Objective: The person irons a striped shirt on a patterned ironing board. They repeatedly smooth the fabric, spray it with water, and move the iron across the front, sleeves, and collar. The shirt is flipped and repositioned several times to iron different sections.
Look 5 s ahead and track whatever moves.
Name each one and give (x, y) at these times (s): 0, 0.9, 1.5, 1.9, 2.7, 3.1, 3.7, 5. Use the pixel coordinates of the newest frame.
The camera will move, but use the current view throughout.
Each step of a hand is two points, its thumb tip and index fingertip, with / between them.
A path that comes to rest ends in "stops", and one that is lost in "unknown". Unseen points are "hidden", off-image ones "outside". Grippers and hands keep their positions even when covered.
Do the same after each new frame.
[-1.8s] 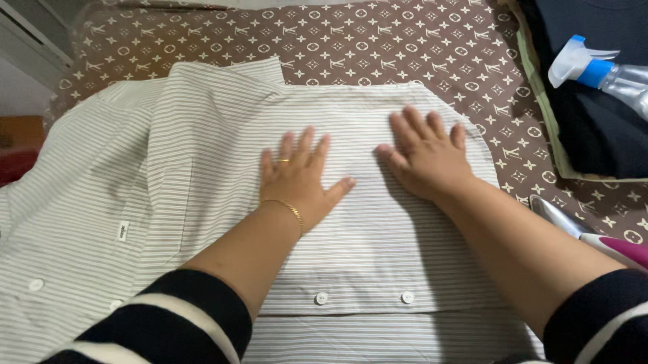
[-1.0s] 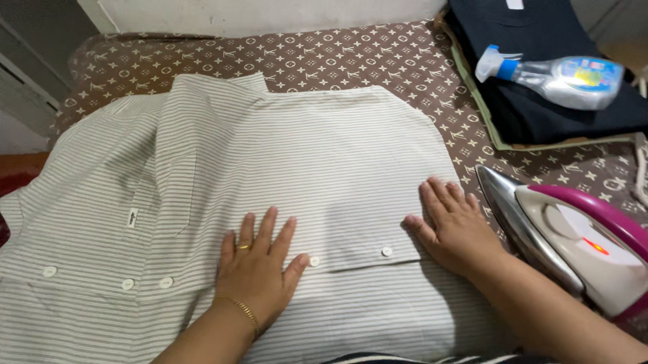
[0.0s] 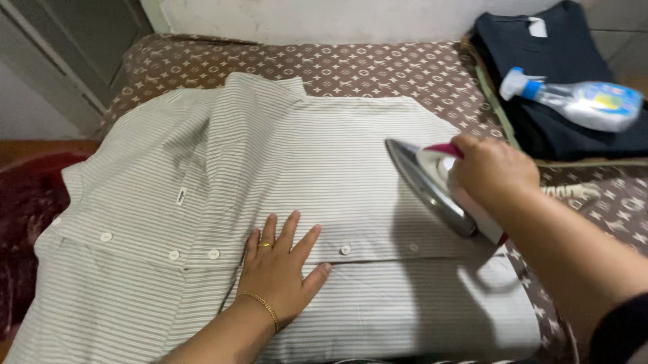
white and magenta iron: (448, 190) (384, 130) (369, 205) (371, 183) (347, 206) (400, 156) (396, 213) (472, 246)
left hand: (328, 265)/(319, 223) (312, 263)/(318, 231) (292, 257)/(303, 254) (239, 263)/(250, 258) (230, 264)/(240, 257) (230, 265)/(238, 259) (232, 265)/(240, 258) (273, 283)/(280, 249)
right hand: (462, 165)/(457, 148) (389, 107)/(385, 96) (345, 206)/(372, 198) (330, 175)/(354, 168) (318, 221)/(335, 208) (375, 167)/(391, 154) (383, 240)/(397, 218) (462, 210)/(497, 213)

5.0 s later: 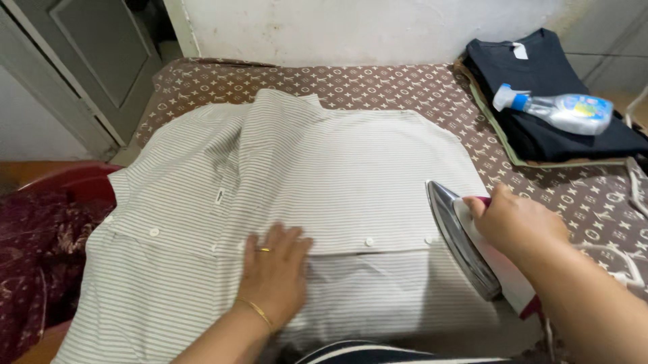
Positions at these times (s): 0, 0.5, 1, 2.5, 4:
white and magenta iron: (478, 245) (461, 150) (404, 130) (365, 126) (358, 207)
striped button-up shirt: (299, 212) (299, 212) (299, 212) (309, 200) (306, 201)
left hand: (302, 267)/(308, 238) (336, 259)/(329, 230) (336, 165)/(329, 141) (330, 140)/(296, 114) (302, 175)/(266, 154)
right hand: (469, 199)/(499, 203) (458, 120)/(450, 117) (376, 112)/(400, 107) (341, 106)/(363, 104) (317, 206)/(333, 196)

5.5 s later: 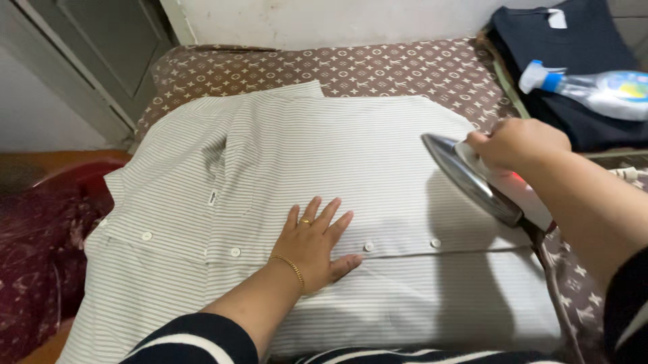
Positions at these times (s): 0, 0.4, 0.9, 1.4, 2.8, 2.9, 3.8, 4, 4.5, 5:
white and magenta iron: (486, 180) (475, 240) (518, 230) (499, 177) (507, 196) (507, 196) (484, 158) (456, 128) (393, 179) (330, 198)
left hand: (360, 259)/(347, 214) (351, 268)/(340, 224) (343, 263)/(330, 215) (340, 260)/(320, 215) (341, 257)/(324, 218) (339, 257)/(323, 218) (338, 255)/(325, 214) (336, 254)/(327, 214) (318, 238)/(295, 208) (256, 274)/(230, 232)
right hand: (474, 135)/(498, 153) (461, 186)/(490, 204) (513, 171)/(542, 195) (465, 128)/(489, 149) (419, 109)/(421, 121) (419, 108)/(424, 114) (467, 136)/(462, 126) (439, 99)/(428, 91) (371, 167)/(391, 166) (297, 190)/(323, 180)

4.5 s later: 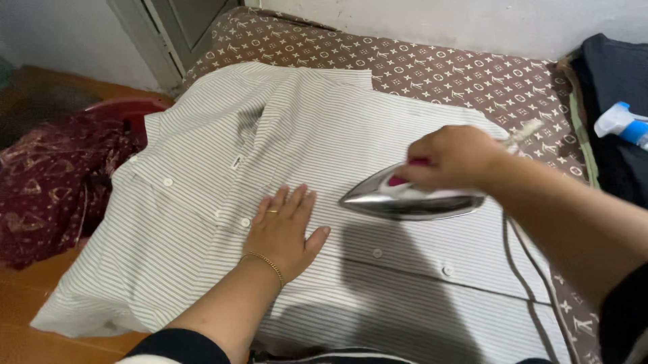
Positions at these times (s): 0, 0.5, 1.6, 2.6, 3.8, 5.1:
white and magenta iron: (420, 190) (348, 192) (321, 195) (392, 184) (442, 211) (494, 153)
left hand: (325, 229)/(311, 192) (255, 248)/(242, 200) (204, 232)/(215, 196) (208, 233)/(219, 197) (208, 230)/(218, 194) (339, 265)/(335, 219)
right hand: (400, 172)/(422, 176) (317, 175)/(346, 171) (300, 212)/(311, 186) (384, 201)/(388, 181) (418, 169)/(462, 184) (478, 121)/(507, 125)

